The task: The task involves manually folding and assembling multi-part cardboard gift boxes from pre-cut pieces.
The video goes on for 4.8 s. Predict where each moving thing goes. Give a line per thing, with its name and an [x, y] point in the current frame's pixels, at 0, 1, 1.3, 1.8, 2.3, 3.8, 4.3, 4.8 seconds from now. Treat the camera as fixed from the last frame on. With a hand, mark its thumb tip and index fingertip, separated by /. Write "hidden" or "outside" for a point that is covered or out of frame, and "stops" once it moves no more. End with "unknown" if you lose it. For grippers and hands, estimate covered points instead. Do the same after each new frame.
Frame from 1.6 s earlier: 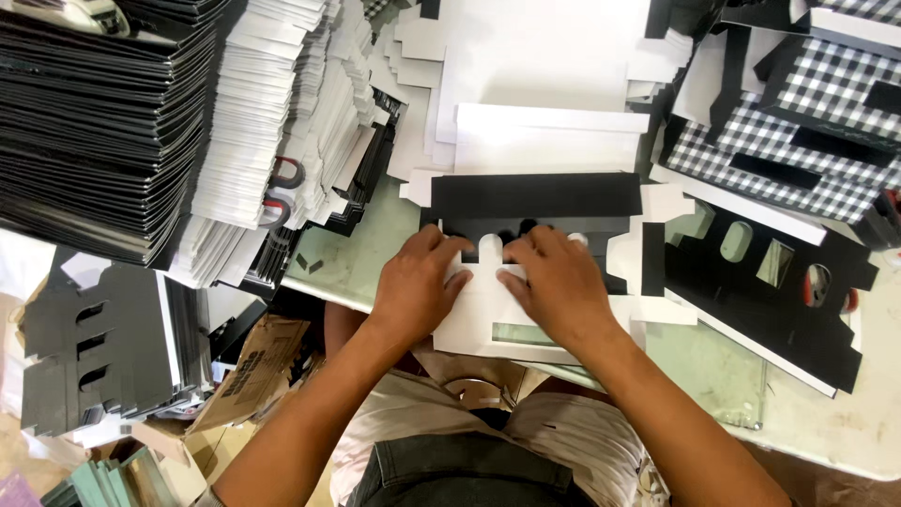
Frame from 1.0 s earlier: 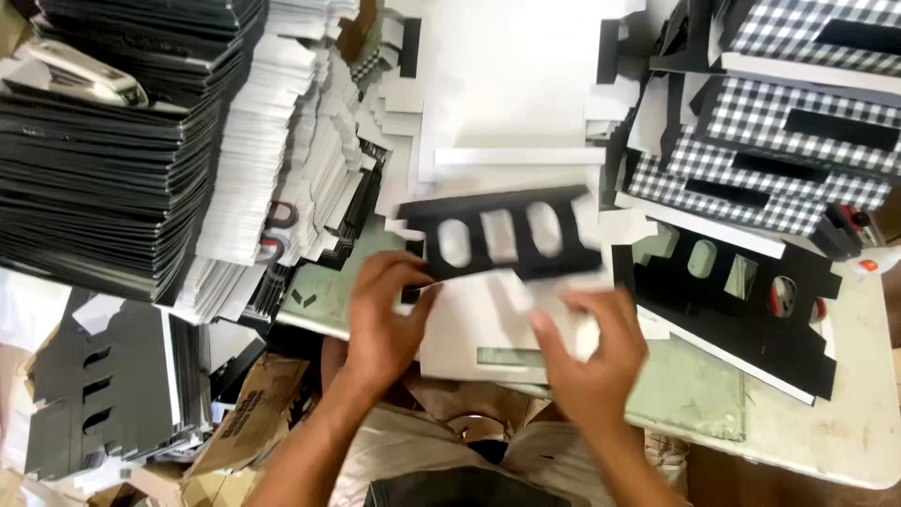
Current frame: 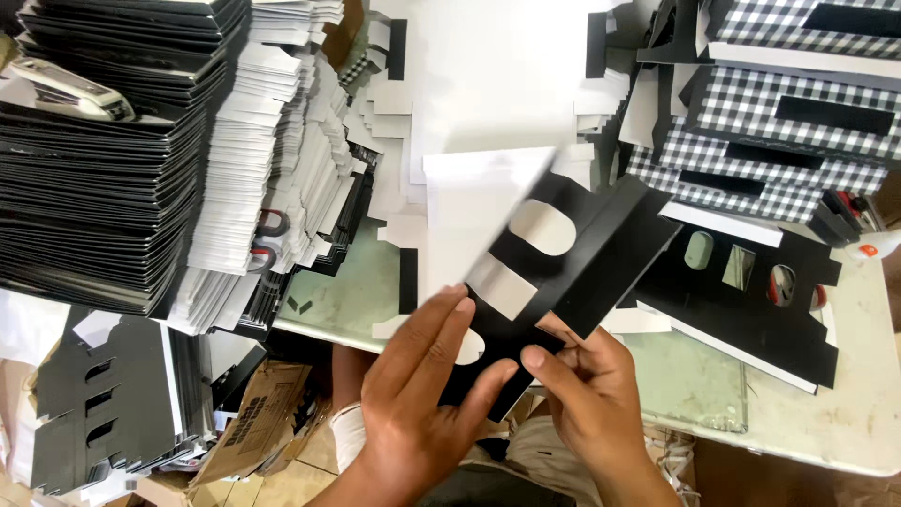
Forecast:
black cardboard insert with three cutouts: [542, 282] [573, 308] [574, 299] [587, 326] [574, 332] [551, 369] [582, 348] [510, 296]
left hand: [511, 361]/[467, 306] [523, 348]/[488, 307] [510, 338]/[485, 309] [558, 369]/[524, 324] [537, 372]/[527, 348] [546, 413]/[543, 401] [543, 463]/[481, 316] [456, 370]/[424, 309]
right hand: [528, 353]/[527, 309] [538, 350]/[535, 327] [583, 337]/[592, 303] [565, 359]/[569, 353] [548, 366]/[561, 363] [540, 408]/[532, 386] [642, 354]/[650, 329] [483, 413]/[518, 400]

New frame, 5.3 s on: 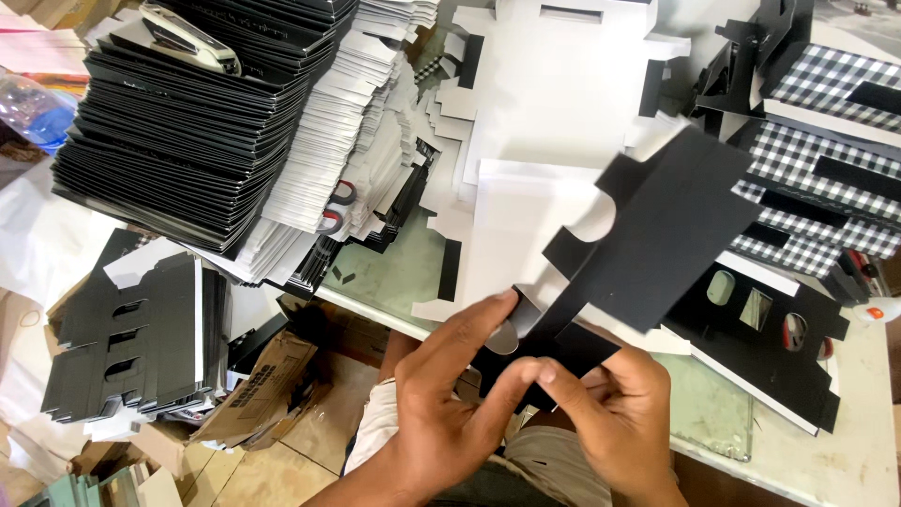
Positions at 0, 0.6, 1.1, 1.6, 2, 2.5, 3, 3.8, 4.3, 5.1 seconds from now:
black cardboard insert with three cutouts: [612, 268] [616, 255] [651, 235] [653, 260] [655, 291] [646, 280] [653, 291] [677, 314] [519, 276] [587, 286]
left hand: [532, 359]/[506, 299] [532, 330]/[523, 306] [565, 331]/[531, 298] [581, 346]/[541, 301] [559, 331]/[534, 293] [557, 334]/[547, 282] [566, 321]/[581, 310] [561, 331]/[559, 323] [502, 270]/[470, 204] [494, 320]/[483, 343]
right hand: [539, 365]/[545, 374] [541, 347]/[546, 353] [622, 315]/[628, 292] [604, 325]/[623, 299] [567, 346]/[577, 324] [588, 361]/[608, 308] [590, 356]/[595, 357] [559, 361]/[571, 350] [530, 359]/[529, 338] [656, 292]/[663, 305]

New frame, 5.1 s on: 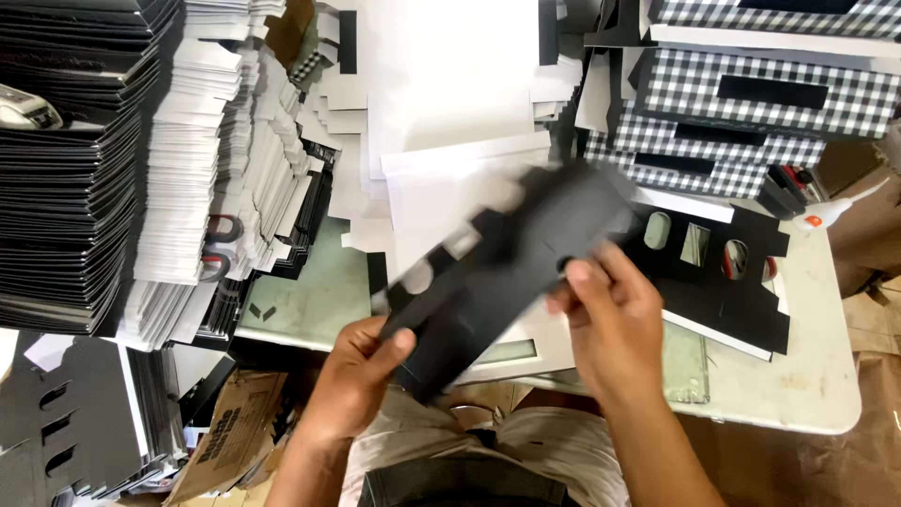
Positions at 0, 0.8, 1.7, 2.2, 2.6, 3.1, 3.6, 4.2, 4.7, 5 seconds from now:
black cardboard insert with three cutouts: [500, 275] [349, 193] [404, 202] [409, 188] [487, 187] [420, 154] [507, 253] [485, 276] [486, 283] [484, 283]
white tape backing strip: hidden [433, 190] [470, 201] [586, 294] [657, 351] [727, 407] [672, 401] hidden hidden hidden
left hand: [410, 333]/[405, 360] [452, 353]/[455, 344] [453, 365]/[432, 357] [468, 372]/[466, 359] [451, 374]/[423, 381] [357, 288]/[371, 274] [403, 331]/[420, 301] [398, 326]/[403, 306] [403, 331]/[399, 330] [401, 329]/[397, 309]
right hand: [570, 266]/[583, 276] [484, 346]/[497, 325] [494, 353]/[525, 344] [496, 366]/[515, 380] [649, 330]/[707, 316] [752, 429]/[741, 410] [607, 294]/[585, 282] [579, 305]/[558, 303] [578, 304]/[578, 310] [574, 308]/[595, 317]

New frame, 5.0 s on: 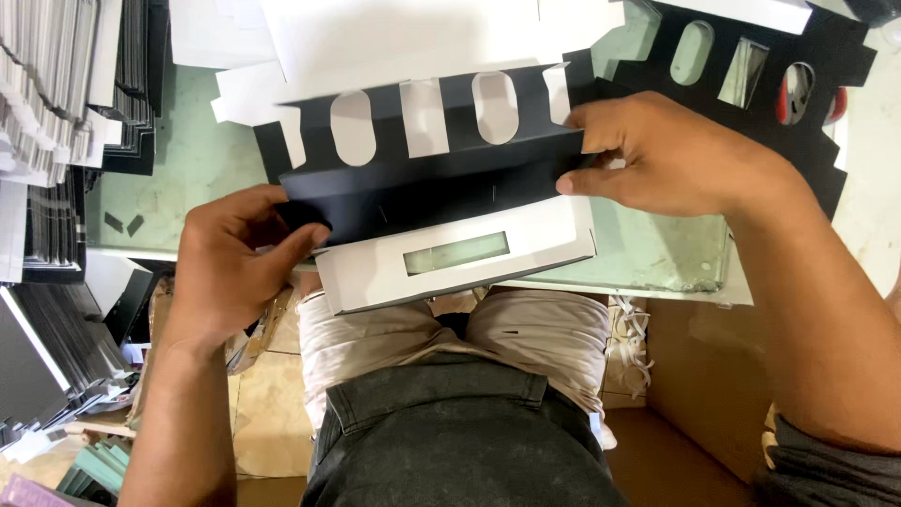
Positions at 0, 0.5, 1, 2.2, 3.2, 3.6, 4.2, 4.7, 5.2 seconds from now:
left hand: [324, 233]/[315, 204] [335, 230]/[318, 219] [337, 236]/[310, 236] [335, 237]/[319, 237] [336, 237]/[319, 240] [335, 239]/[303, 240] [339, 240]/[309, 234] [339, 243]/[311, 207] [434, 234]/[401, 207]
right hand: [563, 184]/[591, 195] [567, 182]/[597, 185] [562, 183]/[588, 184] [567, 185]/[618, 183] [566, 183]/[611, 184] [565, 183]/[588, 180] [567, 184]/[576, 172] [565, 193]/[573, 125] [513, 212]/[511, 201]

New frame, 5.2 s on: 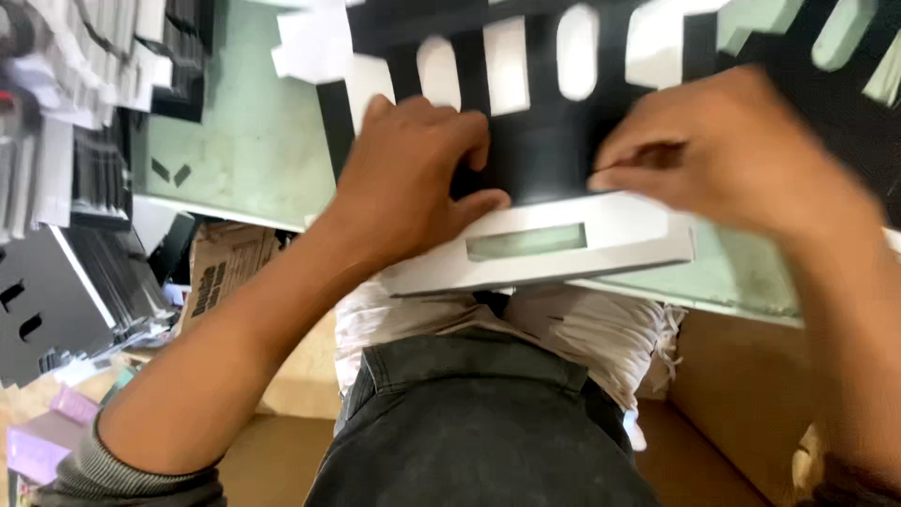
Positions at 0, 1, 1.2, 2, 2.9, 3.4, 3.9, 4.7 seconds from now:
black cardboard insert with three cutouts: [521, 106] [509, 96] [508, 93] [496, 99] [390, 135] [387, 168] [378, 187] [366, 192]
white box blank with handle slot and black flaps: [507, 85] [507, 85] [507, 85] [515, 48] [421, 94] [454, 84] [446, 123] [460, 151]
left hand: [500, 204]/[468, 170] [465, 214]/[438, 191] [462, 211]/[440, 193] [603, 328]/[618, 268] [529, 293]/[541, 200] [593, 294]/[551, 291] [578, 278]/[593, 305] [520, 291]/[554, 310]
right hand: [598, 189]/[598, 175] [667, 175]/[707, 170] [685, 164]/[682, 164] [740, 196]/[757, 155] [634, 328]/[649, 314] [627, 325]/[638, 332] [613, 293]/[622, 293] [624, 327]/[635, 340]

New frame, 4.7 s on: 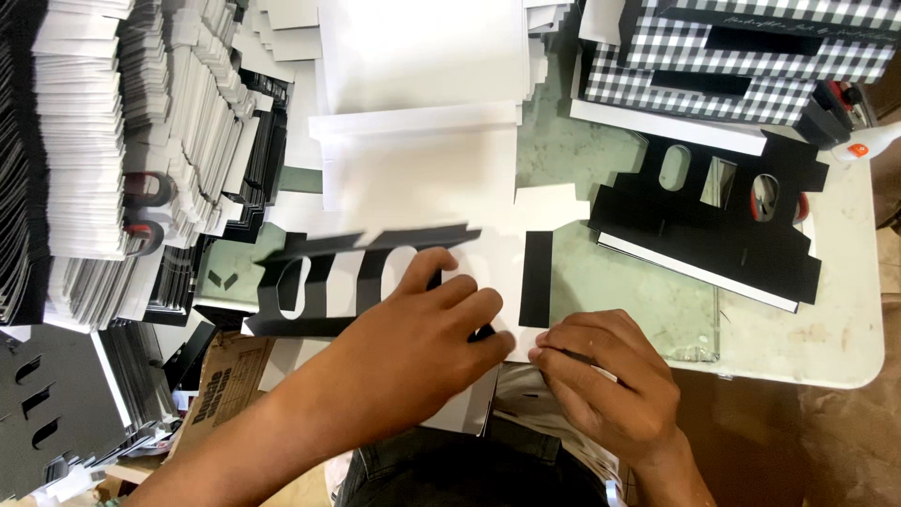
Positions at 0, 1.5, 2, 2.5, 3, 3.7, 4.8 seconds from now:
black cardboard insert with three cutouts: [366, 284] [455, 216] [397, 187] [391, 190] [354, 184] [344, 200] [370, 195]
white box blank with handle slot and black flaps: [415, 239] [331, 315] [417, 200] [407, 205] [344, 217] [308, 225] [374, 216]
left hand: [469, 336]/[492, 348] [266, 280]/[236, 354] [390, 409]/[400, 370] [396, 389]/[387, 368] [342, 393]/[348, 396] [346, 390]/[354, 392] [371, 390]/[371, 412]
right hand: [534, 351]/[543, 360] outside/[509, 502] [383, 390]/[384, 369] [383, 379]/[367, 373] [331, 402]/[301, 380] [290, 496]/[304, 394] [543, 342]/[520, 336]

